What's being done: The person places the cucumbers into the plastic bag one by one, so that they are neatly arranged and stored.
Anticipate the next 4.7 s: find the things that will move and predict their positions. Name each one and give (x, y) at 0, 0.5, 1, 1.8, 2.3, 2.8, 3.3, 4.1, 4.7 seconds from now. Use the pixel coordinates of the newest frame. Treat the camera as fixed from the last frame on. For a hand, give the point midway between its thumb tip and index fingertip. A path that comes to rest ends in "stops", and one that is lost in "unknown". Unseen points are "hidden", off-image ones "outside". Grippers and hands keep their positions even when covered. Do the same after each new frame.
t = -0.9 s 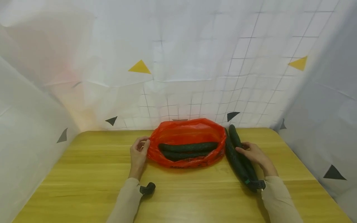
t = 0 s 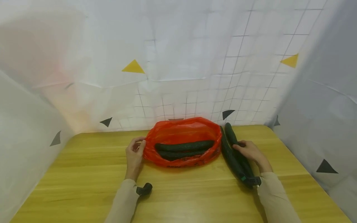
long dark green cucumber: (238, 151) (239, 151) (241, 149) (244, 142) (244, 137) (243, 129) (243, 120) (241, 113) (237, 113)
right hand: (239, 145) (241, 144) (242, 142) (245, 133) (246, 127) (249, 122) (248, 119) (243, 116) (238, 117)

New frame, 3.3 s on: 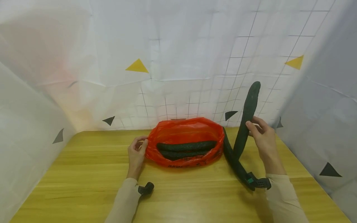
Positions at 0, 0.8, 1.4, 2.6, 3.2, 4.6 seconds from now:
long dark green cucumber: (246, 121) (245, 114) (240, 114) (210, 128) (194, 134) (189, 139)
right hand: (251, 120) (247, 117) (241, 119) (213, 128) (202, 134) (192, 137)

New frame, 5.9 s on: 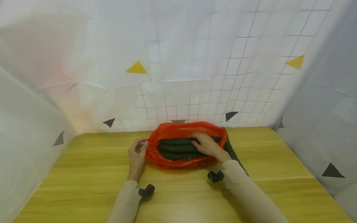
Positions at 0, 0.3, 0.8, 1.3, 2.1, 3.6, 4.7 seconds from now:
long dark green cucumber: (234, 155) (234, 155) (234, 155) (234, 155) (234, 155) (234, 155) (243, 158)
right hand: (193, 140) (194, 141) (198, 141) (202, 141) (219, 134) (233, 144) (236, 144)

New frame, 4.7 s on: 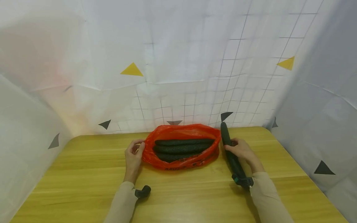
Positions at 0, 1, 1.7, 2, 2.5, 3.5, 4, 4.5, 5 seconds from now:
long dark green cucumber: (231, 155) (231, 143) (232, 128) (236, 126) (239, 121) (220, 116) (205, 119) (191, 129) (180, 136)
right hand: (231, 144) (234, 132) (238, 123) (243, 120) (244, 117) (222, 121) (211, 127) (197, 135) (187, 139)

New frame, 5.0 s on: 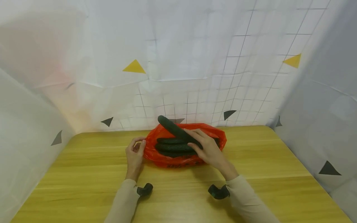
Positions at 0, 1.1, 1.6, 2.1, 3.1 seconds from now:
long dark green cucumber: (185, 136) (179, 146) (180, 148) (181, 150) (183, 150)
right hand: (190, 138) (186, 146) (186, 148) (186, 149) (194, 146)

